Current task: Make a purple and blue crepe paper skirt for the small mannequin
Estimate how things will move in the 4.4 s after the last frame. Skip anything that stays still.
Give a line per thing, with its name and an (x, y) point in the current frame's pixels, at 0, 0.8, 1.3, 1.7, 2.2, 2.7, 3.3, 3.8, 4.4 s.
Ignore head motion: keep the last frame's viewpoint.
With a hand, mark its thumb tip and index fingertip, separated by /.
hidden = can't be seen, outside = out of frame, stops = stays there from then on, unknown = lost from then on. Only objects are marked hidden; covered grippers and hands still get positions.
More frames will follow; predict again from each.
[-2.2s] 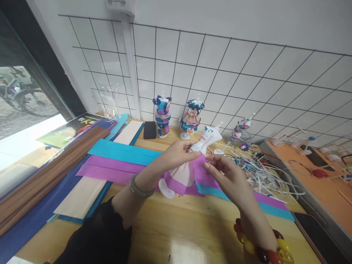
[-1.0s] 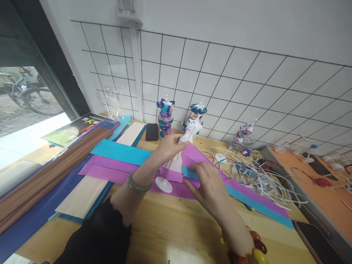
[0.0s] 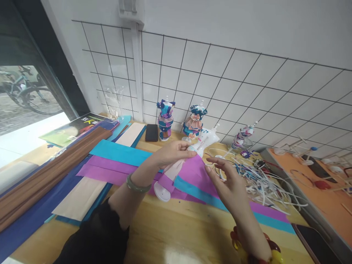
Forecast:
small white mannequin with cream underskirt: (187, 158) (195, 163) (196, 163) (198, 161) (202, 159) (203, 160) (203, 160) (204, 161) (202, 159)
purple crepe paper skirt with blue border: (199, 180) (205, 185) stops
left hand: (200, 154)/(203, 151) (208, 162)/(212, 159) (208, 165)/(211, 154) (208, 166)/(209, 148) (209, 166)/(212, 152) (211, 167)/(214, 154) (211, 166)/(214, 154) (215, 171)/(215, 157) (209, 167)/(210, 154)
right hand: (208, 169)/(207, 163) (206, 167)/(208, 174) (209, 167)/(212, 175) (209, 171)/(207, 171) (212, 169)/(211, 169) (214, 168)/(215, 170) (214, 168)/(214, 169) (214, 167)/(217, 169) (214, 168)/(212, 170)

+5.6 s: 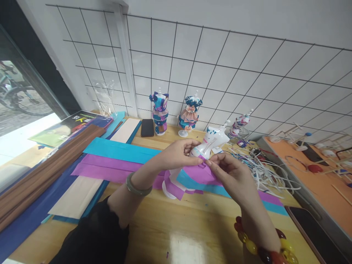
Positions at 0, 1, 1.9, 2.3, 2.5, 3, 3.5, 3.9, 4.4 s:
small white mannequin with cream underskirt: (198, 153) (179, 152) (179, 144) (190, 150) (192, 150) (193, 152) stops
purple crepe paper skirt with blue border: (201, 177) (192, 156) (187, 161) (189, 175) (190, 177) (191, 180) (191, 181) (194, 180) (194, 180)
left hand: (205, 163)/(207, 147) (191, 139)/(185, 136) (189, 140)/(189, 137) (197, 156)/(199, 149) (197, 157)/(199, 142) (197, 159)/(200, 144) (199, 159)/(200, 152) (204, 164)/(202, 155) (203, 165)/(203, 154)
right hand: (207, 162)/(209, 165) (195, 168)/(193, 154) (187, 181)/(183, 171) (202, 162)/(201, 160) (198, 164)/(200, 165) (198, 164)/(198, 168) (196, 164)/(197, 169) (199, 163)/(199, 166) (199, 162)/(202, 166)

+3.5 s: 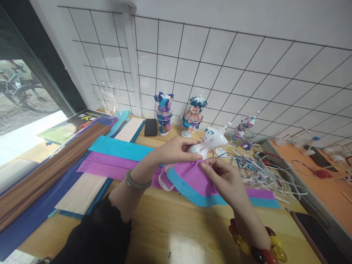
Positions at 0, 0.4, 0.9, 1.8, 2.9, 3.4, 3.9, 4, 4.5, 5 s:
left hand: (204, 160)/(205, 153) (210, 165)/(207, 156) (208, 166)/(208, 155) (206, 163)/(208, 142) (209, 168)/(209, 145) (205, 162)/(209, 143) unknown
right hand: (201, 165)/(202, 170) (204, 163)/(203, 167) (204, 163)/(206, 167) (207, 166)/(206, 166) (208, 165)/(212, 165) (207, 165)/(207, 166) stops

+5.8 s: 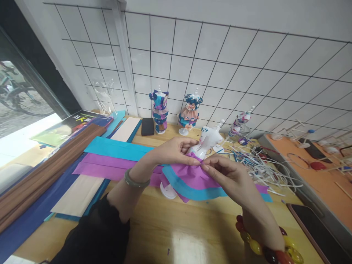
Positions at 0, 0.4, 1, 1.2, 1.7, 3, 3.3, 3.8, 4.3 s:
small white mannequin with cream underskirt: (199, 152) (199, 152) (200, 153) (201, 154) (190, 140) (191, 145) (197, 150) (199, 152) (201, 153)
purple crepe paper skirt with blue border: (194, 178) (194, 178) (195, 180) (195, 180) (192, 162) (189, 173) (188, 179) stops
left hand: (199, 166)/(204, 143) (199, 166)/(206, 143) (203, 163)/(210, 146) (205, 164)/(207, 149) (198, 143)/(195, 145) (195, 151)/(197, 139) (199, 159)/(204, 152) (198, 161)/(205, 153) (202, 162)/(209, 148)
right hand: (203, 167)/(200, 167) (203, 165)/(205, 165) (203, 163)/(210, 161) (202, 163)/(209, 162) (201, 168)/(207, 152) (208, 162)/(204, 153) (200, 163)/(200, 166) (198, 168)/(201, 169) (200, 164)/(203, 167)

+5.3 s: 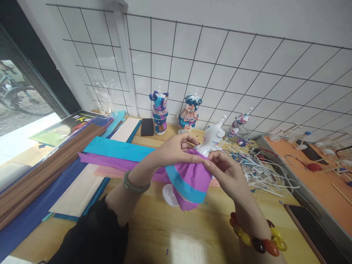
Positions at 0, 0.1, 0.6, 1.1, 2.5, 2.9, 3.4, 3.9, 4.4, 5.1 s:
small white mannequin with cream underskirt: (203, 150) (204, 150) (203, 150) (202, 151) (204, 153) (202, 154) (184, 133) (184, 133) (196, 146) (201, 151)
purple crepe paper skirt with blue border: (191, 177) (191, 177) (190, 176) (190, 177) (190, 180) (188, 179) (185, 155) (183, 156) (180, 171) (188, 181)
left hand: (204, 163)/(200, 145) (202, 162)/(199, 145) (201, 164)/(198, 144) (201, 165)/(199, 145) (205, 168)/(203, 148) (203, 164)/(201, 148) (189, 134)/(183, 128) (189, 134)/(182, 128) (193, 151)/(196, 140) (196, 158)/(200, 143)
right hand: (205, 161)/(207, 163) (206, 161)/(207, 163) (205, 166)/(204, 167) (205, 166)/(204, 166) (204, 165)/(209, 166) (204, 166)/(206, 163) (195, 174)/(202, 152) (195, 176)/(185, 171) (202, 159)/(196, 154) (206, 171)/(207, 173)

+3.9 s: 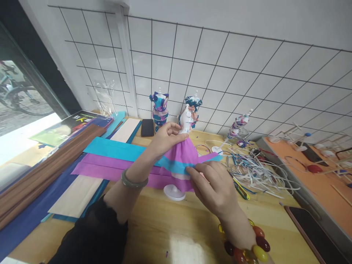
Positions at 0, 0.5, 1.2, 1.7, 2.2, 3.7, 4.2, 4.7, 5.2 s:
small white mannequin with cream underskirt: (184, 133) (196, 147) (201, 152) (208, 153) (208, 154) (211, 154) (212, 155) (208, 154) (205, 151)
purple crepe paper skirt with blue border: (183, 157) (180, 172) (188, 182) (195, 184) (196, 182) (200, 184) (202, 185) (200, 183) (195, 180)
left hand: (189, 134)/(182, 128) (193, 152)/(196, 141) (196, 159)/(200, 144) (206, 161)/(209, 148) (205, 165)/(211, 148) (208, 166)/(210, 147) (208, 166)/(212, 147) (207, 163)/(208, 149) (203, 163)/(204, 146)
right hand: (195, 177)/(185, 172) (202, 160)/(196, 155) (206, 172)/(206, 175) (204, 165)/(205, 171) (203, 165)/(206, 171) (209, 169)/(211, 168) (209, 168)/(212, 168) (207, 164)/(211, 165) (207, 165)/(207, 168)

